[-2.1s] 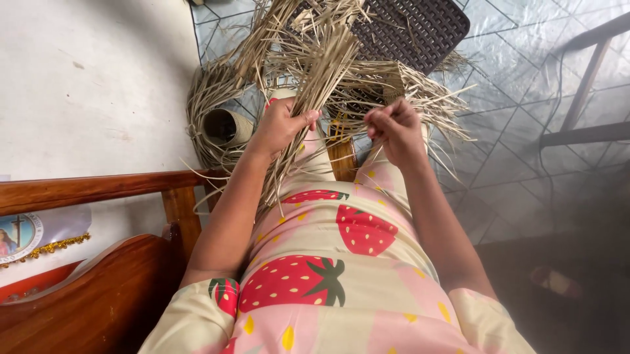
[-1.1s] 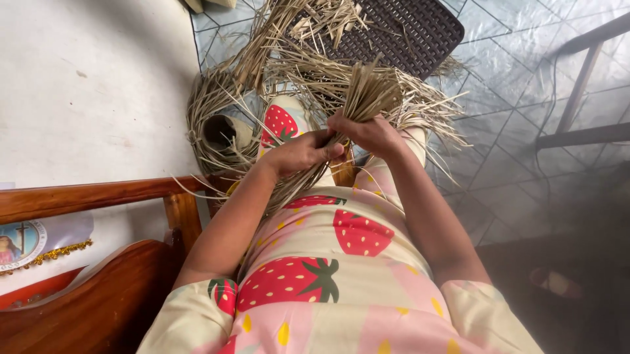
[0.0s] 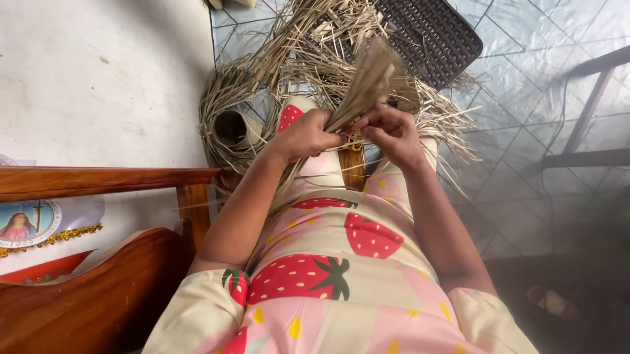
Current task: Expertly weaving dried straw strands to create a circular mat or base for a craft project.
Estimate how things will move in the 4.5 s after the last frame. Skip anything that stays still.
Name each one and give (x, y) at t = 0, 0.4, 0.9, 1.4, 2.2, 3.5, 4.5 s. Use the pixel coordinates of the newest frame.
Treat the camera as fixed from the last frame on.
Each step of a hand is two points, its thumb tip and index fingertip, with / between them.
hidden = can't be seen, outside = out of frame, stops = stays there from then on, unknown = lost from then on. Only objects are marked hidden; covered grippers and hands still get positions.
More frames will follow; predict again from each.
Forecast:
bundle of dried straw strands: (323, 133) (318, 125) (302, 154) (300, 152) (312, 144) (298, 143) (285, 154)
left hand: (342, 140)/(337, 136) (336, 126)/(328, 126) (340, 151)/(331, 150) (340, 162)/(340, 157) (335, 142)/(337, 130) (334, 158)/(333, 156) (324, 161)/(322, 159)
right hand: (363, 135)/(359, 125) (350, 143)/(352, 141) (369, 122)/(370, 124) (359, 131)/(364, 127) (346, 137)/(351, 137) (341, 158)/(337, 151) (326, 162)/(327, 156)

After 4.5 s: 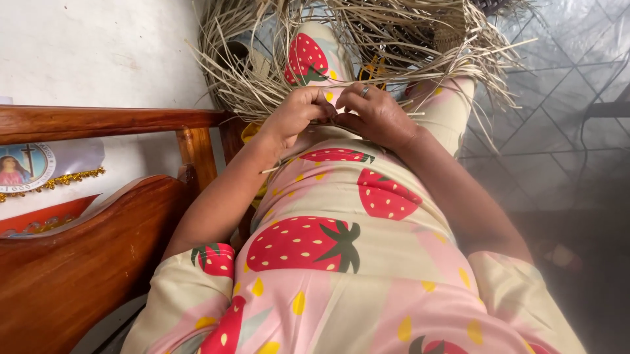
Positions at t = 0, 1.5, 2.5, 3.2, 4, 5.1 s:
bundle of dried straw strands: (290, 106) (311, 91) (306, 88) (302, 87) (308, 93) (302, 88)
right hand: (336, 116)/(338, 108) (362, 92)/(369, 101) (341, 109)/(343, 109) (337, 116)/(338, 111) (339, 113)/(340, 115) (344, 117)/(344, 116)

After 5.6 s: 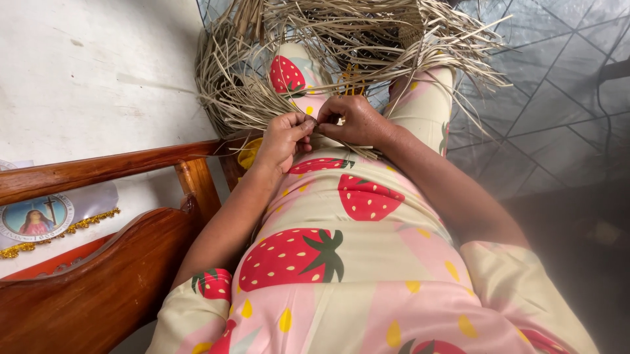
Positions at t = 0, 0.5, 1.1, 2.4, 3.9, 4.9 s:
bundle of dried straw strands: (279, 108) (284, 108) (289, 109) (277, 34) (224, 136) (224, 136)
partly woven round straw mat: (411, 28) (411, 28) (411, 28) (411, 28) (411, 28) outside
yellow-handled scissors: (351, 79) (351, 79) (351, 79) (351, 79) (351, 79) (351, 102)
left hand: (314, 123)/(314, 123) (316, 129)/(314, 125) (318, 131)/(318, 129) (326, 132)/(317, 111) (297, 147)/(295, 121) (387, 40)/(400, 27)
right hand: (322, 129)/(322, 124) (322, 128)/(323, 124) (326, 129)/(325, 126) (337, 124)/(330, 101) (412, 119)/(408, 112) (349, 104)/(358, 86)

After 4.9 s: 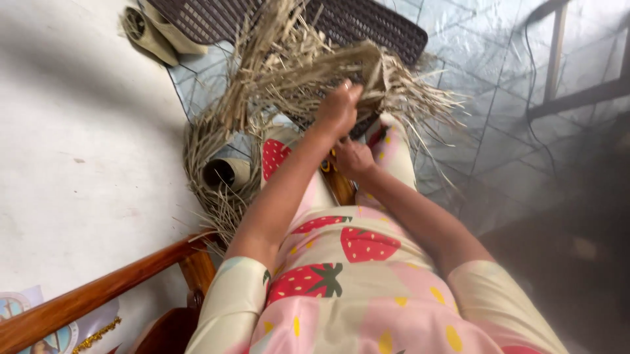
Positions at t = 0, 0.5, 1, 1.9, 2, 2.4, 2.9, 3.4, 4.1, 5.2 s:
partly woven round straw mat: (370, 74) (361, 100) (361, 100) (361, 100) (361, 100) (361, 100) (362, 109) (369, 108) (357, 109) (371, 125)
yellow-handled scissors: (330, 160) (370, 181) (237, 248) (248, 229) hidden hidden hidden hidden hidden hidden
left hand: (348, 106)/(357, 94) (321, 142)/(324, 104) (222, 206)/(221, 200) (252, 244)/(251, 241) (262, 219)/(259, 209) (360, 166)/(349, 122) (342, 154)/(343, 129) (336, 161)/(348, 150) (314, 153)/(322, 139) (352, 147)/(352, 139)
right hand: (329, 160)/(334, 144) (376, 188)/(362, 170) (371, 141)/(365, 133) (372, 167)/(370, 159) (372, 158)/(368, 153) (406, 131)/(384, 138) (396, 104)/(376, 111) (404, 93)/(377, 111) (380, 167)/(370, 161) (396, 142)/(382, 132)

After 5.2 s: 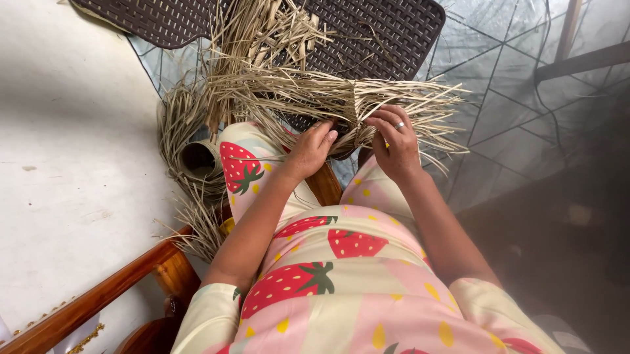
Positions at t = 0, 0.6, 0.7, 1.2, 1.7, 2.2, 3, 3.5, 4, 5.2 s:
partly woven round straw mat: (349, 110) (350, 113) (351, 117) (348, 162) (348, 156) (346, 157) (355, 155) (365, 150) (358, 139) (365, 126)
pile of straw offcuts: (293, 34) (293, 34) (293, 34) (293, 34) (294, 43) (285, 51) (282, 27) (261, 41) stops
left hand: (336, 135)/(336, 127) (349, 156)/(351, 128) (345, 155)/(351, 137) (333, 174)/(334, 183) (328, 77)/(319, 54) (369, 91)/(369, 57) (327, 63)/(311, 34) (314, 139)/(297, 153) (330, 143)/(345, 108) (333, 134)/(363, 103)
right hand: (378, 128)/(364, 118) (352, 140)/(368, 143) (341, 159)/(365, 146) (354, 190)/(365, 178) (349, 194)/(362, 173) (349, 196)/(359, 175) (358, 191)/(366, 171) (382, 173)/(385, 160) (369, 157)/(373, 150) (385, 133)/(375, 123)

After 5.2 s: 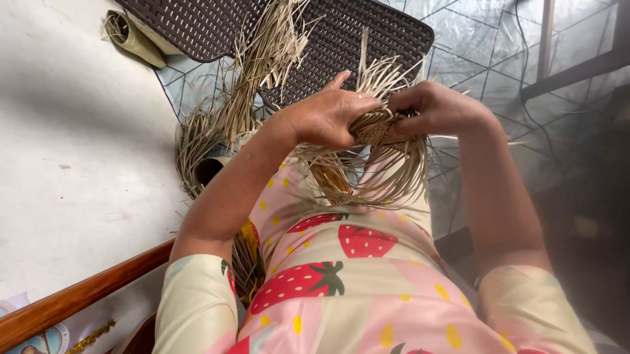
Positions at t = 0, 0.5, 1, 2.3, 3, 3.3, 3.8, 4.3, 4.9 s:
partly woven round straw mat: (379, 130) (376, 137) (401, 25) (361, 108) (369, 110) (376, 104) (376, 104) (370, 98) (367, 97)
left hand: (347, 138)/(378, 109) (328, 139)/(367, 112) unknown
right hand: (399, 138)/(389, 129) (403, 148)/(411, 137) (438, 31)/(439, 37) (370, 117)/(365, 95) (387, 108)/(390, 87) (406, 116)/(399, 109) (384, 141)/(380, 120) (390, 144)/(389, 130) (384, 135)/(376, 124)

